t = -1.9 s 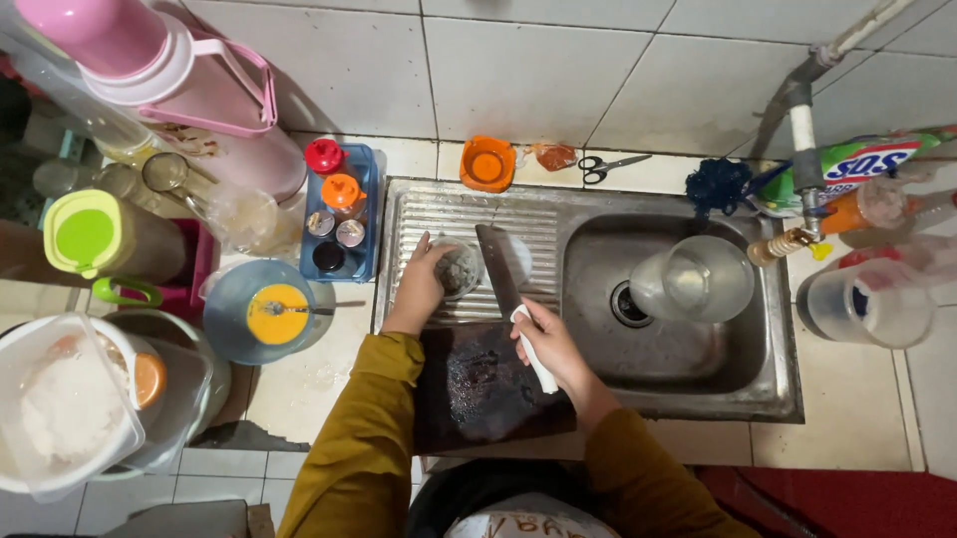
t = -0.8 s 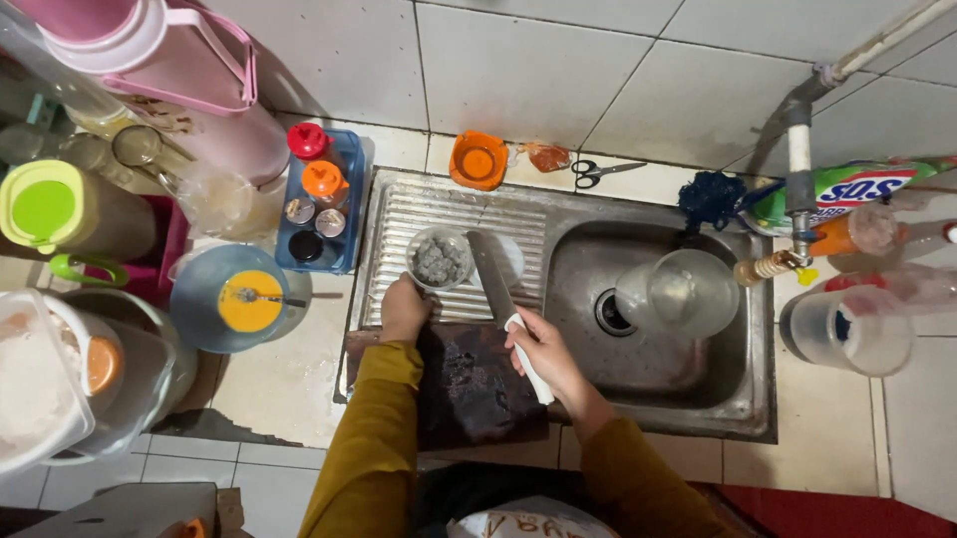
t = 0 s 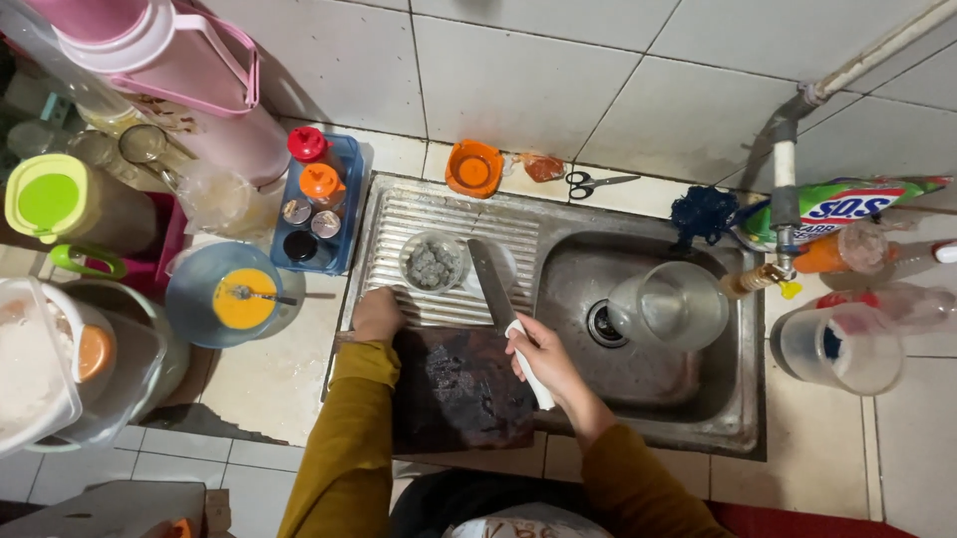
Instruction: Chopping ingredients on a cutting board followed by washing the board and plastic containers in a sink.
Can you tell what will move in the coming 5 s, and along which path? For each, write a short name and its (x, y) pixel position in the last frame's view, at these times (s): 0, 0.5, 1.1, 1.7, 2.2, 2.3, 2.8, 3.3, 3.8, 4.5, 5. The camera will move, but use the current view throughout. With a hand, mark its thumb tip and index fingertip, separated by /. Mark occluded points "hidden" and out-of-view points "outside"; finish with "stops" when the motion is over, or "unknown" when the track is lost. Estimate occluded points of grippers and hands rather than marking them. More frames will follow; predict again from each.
white-handled kitchen knife: (508, 321) (516, 322) (480, 328) (485, 320) (480, 324) (480, 325) (479, 325) (463, 289) (549, 384) (586, 313) (608, 325)
left hand: (390, 313)/(390, 308) (425, 271)/(423, 256) (417, 249)/(429, 244) (412, 248)/(428, 249) (408, 253)/(414, 246) (416, 258)/(411, 244) (417, 263)/(418, 249) (399, 271)/(401, 234) (401, 266)/(399, 227) (546, 327)/(563, 313) (585, 317)/(594, 304)
right hand: (513, 332)/(514, 313) (524, 334)/(522, 313) (500, 344)/(492, 322) (502, 346)/(500, 320) (495, 345)/(494, 323) (494, 345)/(493, 324) (493, 345)/(494, 324) (478, 339)/(476, 313) (579, 422)/(577, 401) (602, 356)/(598, 342) (666, 343)/(669, 323)

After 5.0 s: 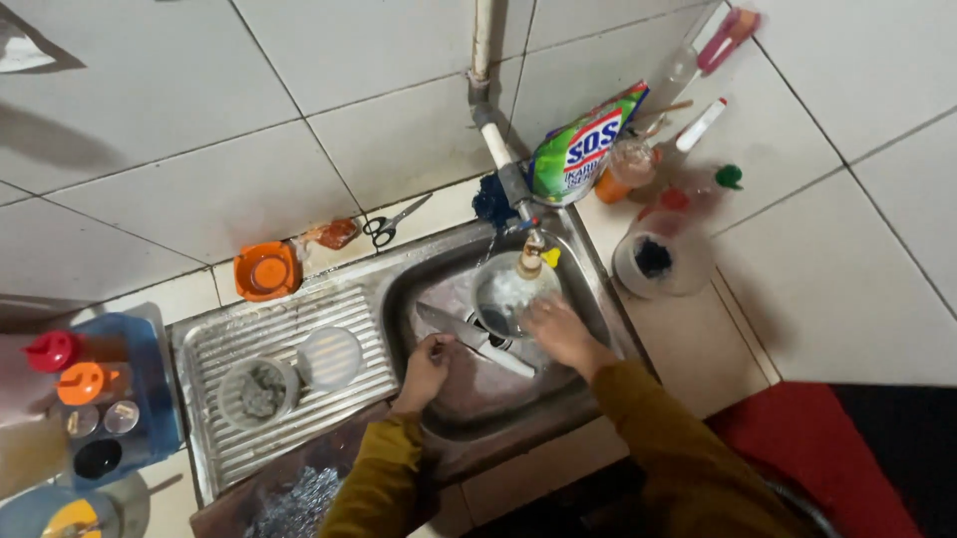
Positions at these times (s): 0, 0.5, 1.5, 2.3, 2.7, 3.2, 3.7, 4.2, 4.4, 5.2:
dark brown cutting board: (299, 493) (299, 493) (299, 493) (299, 493) (299, 493) (299, 493) (322, 525) (451, 374) (469, 334) (469, 330)
tall clear plastic container: (516, 293) (502, 330) (586, 344) (670, 366) (708, 344) (725, 337) (725, 337) (725, 337) (725, 337) (696, 351)
left hand: (445, 354)/(449, 336) (458, 297)/(473, 310) (497, 311)/(492, 331) (669, 332)/(661, 321) (705, 336)/(694, 311) (347, 431)/(354, 412) outside (368, 377)/(361, 367) (406, 347)/(392, 346) (518, 330)/(520, 320)
right hand: (528, 336)/(520, 318) (525, 347)/(527, 353) (604, 353)/(620, 367) (739, 417)/(746, 442) (759, 402)/(770, 397) (383, 463)/(368, 436) (291, 473)/(321, 461) (488, 337)/(495, 318) (559, 329)/(555, 326) (713, 399)/(716, 401)

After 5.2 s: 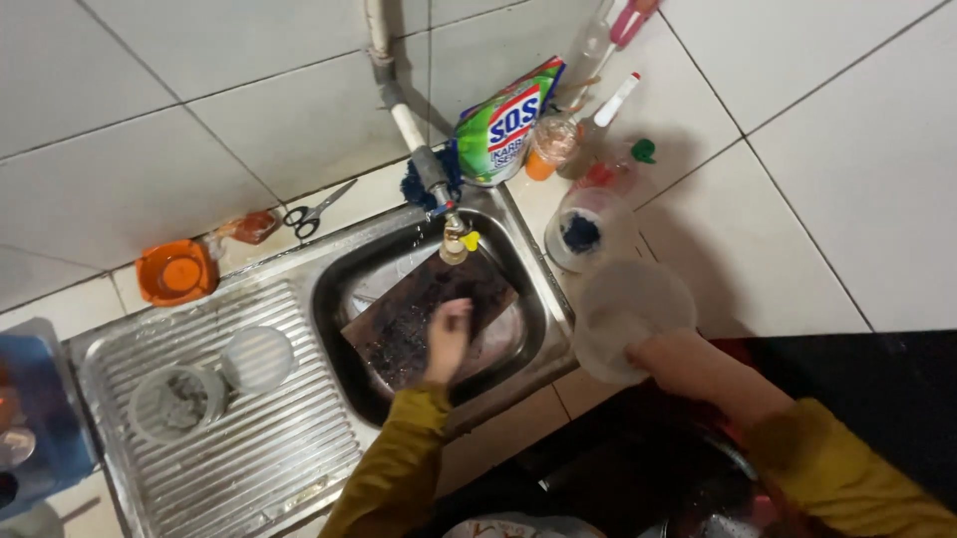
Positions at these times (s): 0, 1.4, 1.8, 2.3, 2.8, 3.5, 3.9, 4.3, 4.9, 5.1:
dark brown cutting board: (419, 317) (419, 317) (419, 317) (419, 317) (419, 317) (419, 317) (419, 317) (419, 317) (428, 318) (443, 311)
tall clear plastic container: (631, 318) (536, 335) (536, 335) (531, 329) (556, 311) (662, 310) (689, 299) stops
dark blue scrubber: (580, 233) (580, 233) (580, 233) (580, 233) (580, 233) (580, 233) (580, 233) (568, 239) (458, 290) (384, 345)
left hand: (461, 311)/(462, 301) (453, 312)/(452, 327) (458, 318)/(454, 327) (468, 315)/(468, 322) (456, 304)/(458, 320) (514, 306)/(524, 294) (552, 287)/(559, 270) (550, 291)/(564, 239) (386, 358)/(356, 349) (384, 362)/(366, 355)
right hand: (644, 364)/(647, 365) (514, 360)/(531, 375) (499, 358)/(520, 372) (484, 357)/(504, 371) (476, 360)/(492, 363) (641, 332)/(647, 343) (622, 278)/(624, 273) (566, 226)/(585, 211) (449, 296)/(453, 271) (401, 345)/(390, 327)

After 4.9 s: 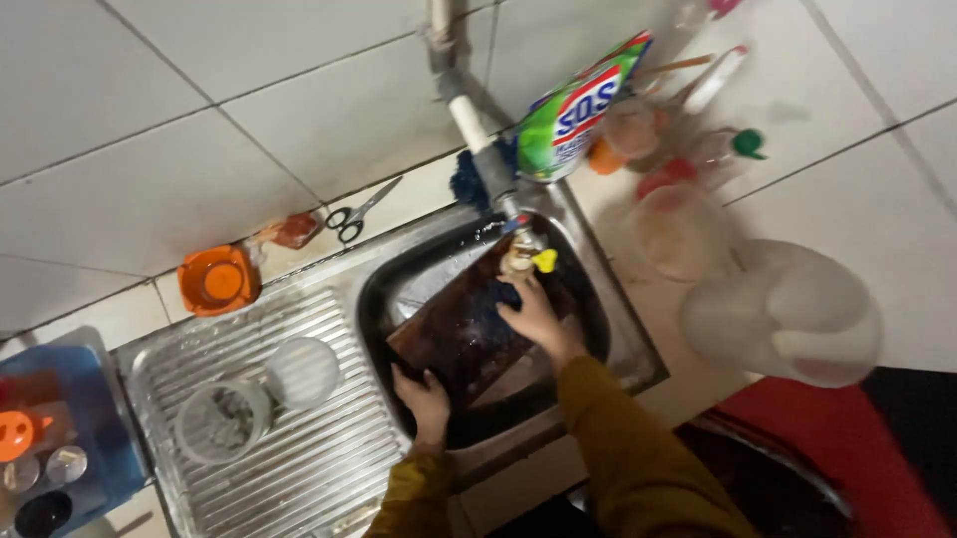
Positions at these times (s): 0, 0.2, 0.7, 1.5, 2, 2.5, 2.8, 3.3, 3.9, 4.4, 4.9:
white-handled kitchen knife: hidden hidden hidden hidden hidden (488, 366) (498, 367) (526, 329) (480, 335) (475, 357) (460, 347)
dark brown cutting board: (471, 326) (486, 316) (473, 320) (477, 317) (474, 322) (464, 308) (463, 314) (466, 323) (462, 334) stops
dark blue scrubber: (505, 299) (425, 359) (476, 305) (426, 351) (456, 355) (498, 353) (527, 352) (585, 348) (537, 332) (490, 330) (522, 305)
left hand: (427, 371)/(396, 361) (425, 373)/(405, 364) (417, 368)/(400, 360) (412, 367)/(416, 366) (409, 367)/(416, 365) (390, 325)/(392, 333) (392, 331)/(399, 339) (413, 357)/(413, 365) (486, 343)/(503, 360) (456, 357)/(483, 389) (472, 376)/(454, 375)
right hand: (496, 307)/(501, 279) (444, 360)/(433, 341) (480, 309)/(477, 301) (452, 345)/(423, 331) (457, 349)/(441, 333) (494, 369)/(502, 363) (517, 364)/(528, 375) (578, 376)/(571, 337) (536, 320)/(544, 323) (488, 313)/(505, 317) (532, 279)/(532, 277)

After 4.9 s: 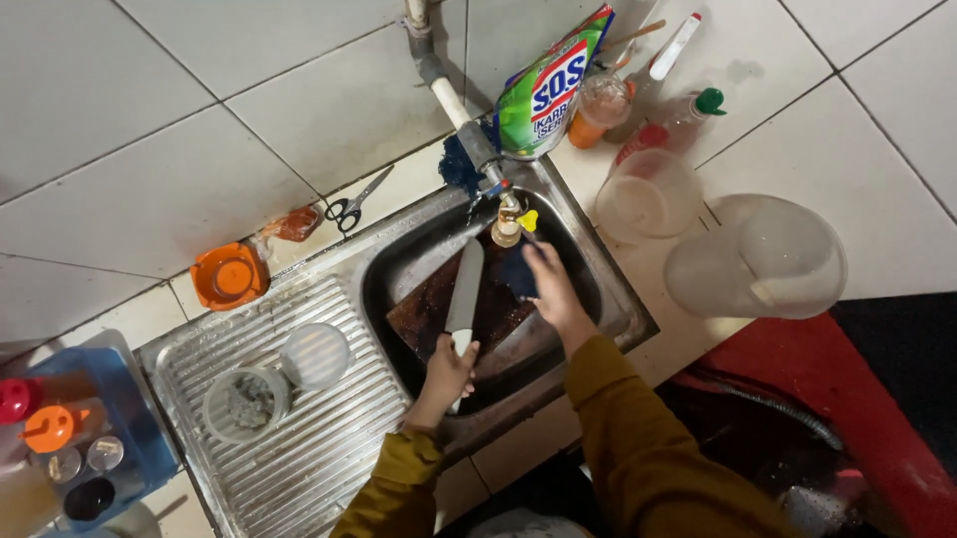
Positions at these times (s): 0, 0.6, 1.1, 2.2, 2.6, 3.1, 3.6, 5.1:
white-handled kitchen knife: (462, 317) (483, 325) (455, 335) (469, 301) (470, 288) (495, 269) (496, 302) (461, 305)
dark blue scrubber: (517, 273) (532, 272) (544, 271) (635, 195) stops
left hand: (475, 341)/(459, 344) (493, 362)/(475, 358) (469, 369)/(451, 368) (484, 304)/(487, 317) (472, 300)/(490, 309) (497, 280)/(514, 284) (495, 327)/(501, 330) (483, 312)/(495, 327)
right hand: (525, 246)/(524, 246) (474, 303)/(488, 307) (566, 241)/(569, 252) (499, 200)/(518, 181) (510, 226)/(493, 223) (517, 273)/(505, 265) (508, 235)/(498, 232) (521, 241)/(507, 237)

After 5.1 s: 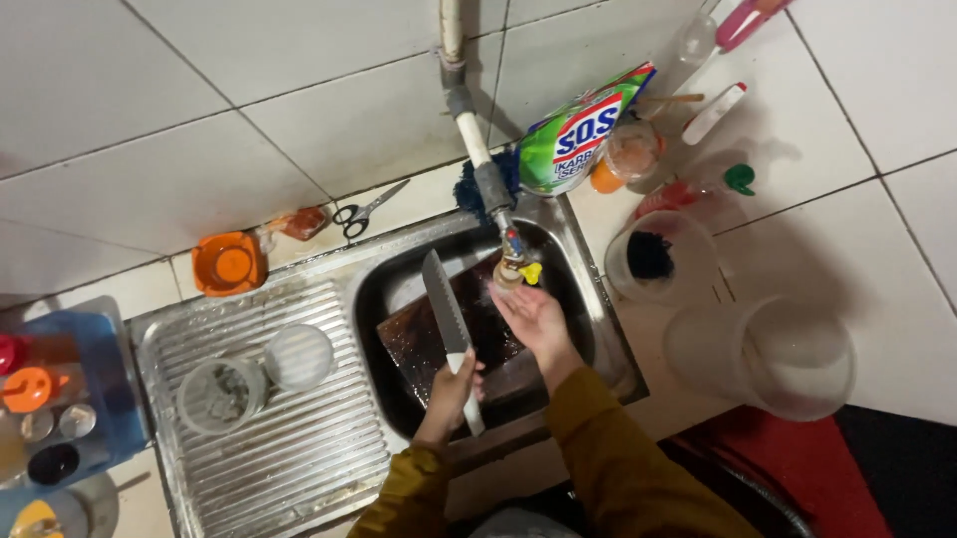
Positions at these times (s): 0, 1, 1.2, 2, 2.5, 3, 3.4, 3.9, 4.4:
white-handled kitchen knife: (452, 338) (489, 331) (491, 286) (539, 326) (487, 270) (516, 298) (607, 356) (669, 427) (733, 369)
tall clear plastic container: (763, 356) (763, 356) (763, 356) (763, 356) (763, 356) (763, 356) (763, 356) (761, 356) (644, 375)
left hand: (472, 350)/(482, 366) (495, 358)/(484, 359) (510, 314)/(498, 311) (501, 326)/(491, 327) (456, 278)/(473, 294) (440, 286)/(441, 286) (544, 273)/(551, 278) (729, 358)/(725, 304) (590, 385)/(589, 333)
right hand: (523, 285)/(510, 277) (503, 278)/(498, 271) (540, 289)/(529, 283) (554, 374)/(567, 351) (517, 288)/(508, 303) (549, 321)/(555, 329) (649, 410)/(654, 386) (698, 483)/(699, 462) (731, 419)/(747, 398)

